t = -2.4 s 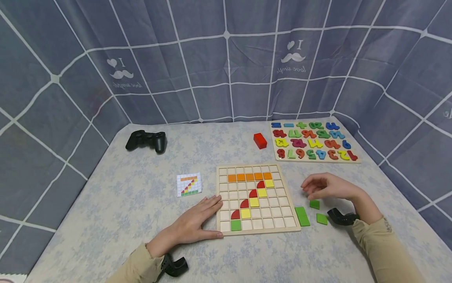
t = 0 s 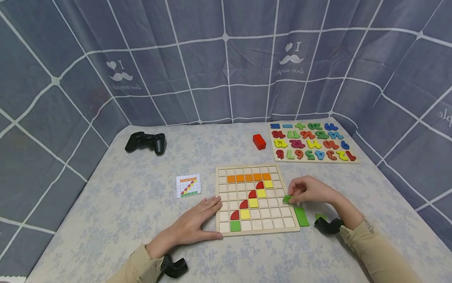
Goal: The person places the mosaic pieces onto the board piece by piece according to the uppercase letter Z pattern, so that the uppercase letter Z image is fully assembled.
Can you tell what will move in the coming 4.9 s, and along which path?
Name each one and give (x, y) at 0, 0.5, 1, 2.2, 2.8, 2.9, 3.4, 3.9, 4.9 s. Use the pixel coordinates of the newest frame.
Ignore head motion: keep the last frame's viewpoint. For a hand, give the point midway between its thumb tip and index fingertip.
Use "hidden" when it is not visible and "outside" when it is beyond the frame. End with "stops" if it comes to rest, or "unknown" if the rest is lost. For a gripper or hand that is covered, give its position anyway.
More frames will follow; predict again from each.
green square mosaic tile: (287, 200) (255, 219) (245, 226) stops
green square mosaic tile: (320, 217) (320, 217) (320, 217) (320, 217) (320, 217) (320, 217) (319, 218) (317, 216) (280, 209)
right hand: (288, 201) (254, 218) (245, 225) (299, 205) (310, 210) (310, 211) (312, 216) (311, 215) (278, 208)

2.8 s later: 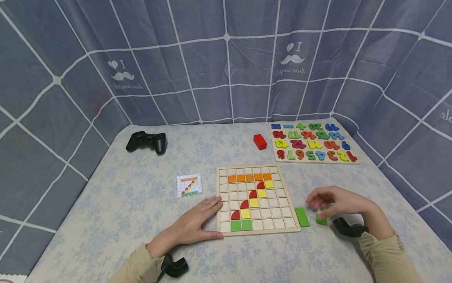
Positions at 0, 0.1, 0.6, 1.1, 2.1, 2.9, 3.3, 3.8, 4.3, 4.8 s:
green square mosaic tile: (321, 219) (321, 219) (320, 219) (317, 216) (281, 210) (258, 224) stops
right hand: (310, 210) (311, 212) (312, 216) (312, 215) (278, 208) (261, 220) (279, 212) (292, 204) (296, 205) (297, 208)

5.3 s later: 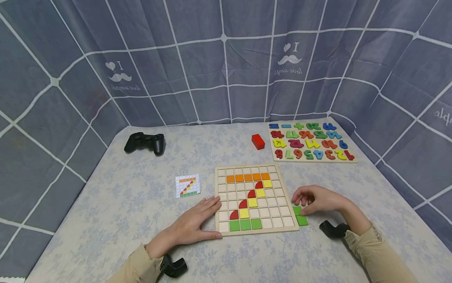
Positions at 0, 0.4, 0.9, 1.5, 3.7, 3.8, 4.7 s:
green square mosaic tile: (298, 211) (298, 212) (300, 209) (273, 217) (267, 223) stops
right hand: (295, 209) (295, 211) (298, 210) (275, 216) (297, 216) (299, 217) (301, 219)

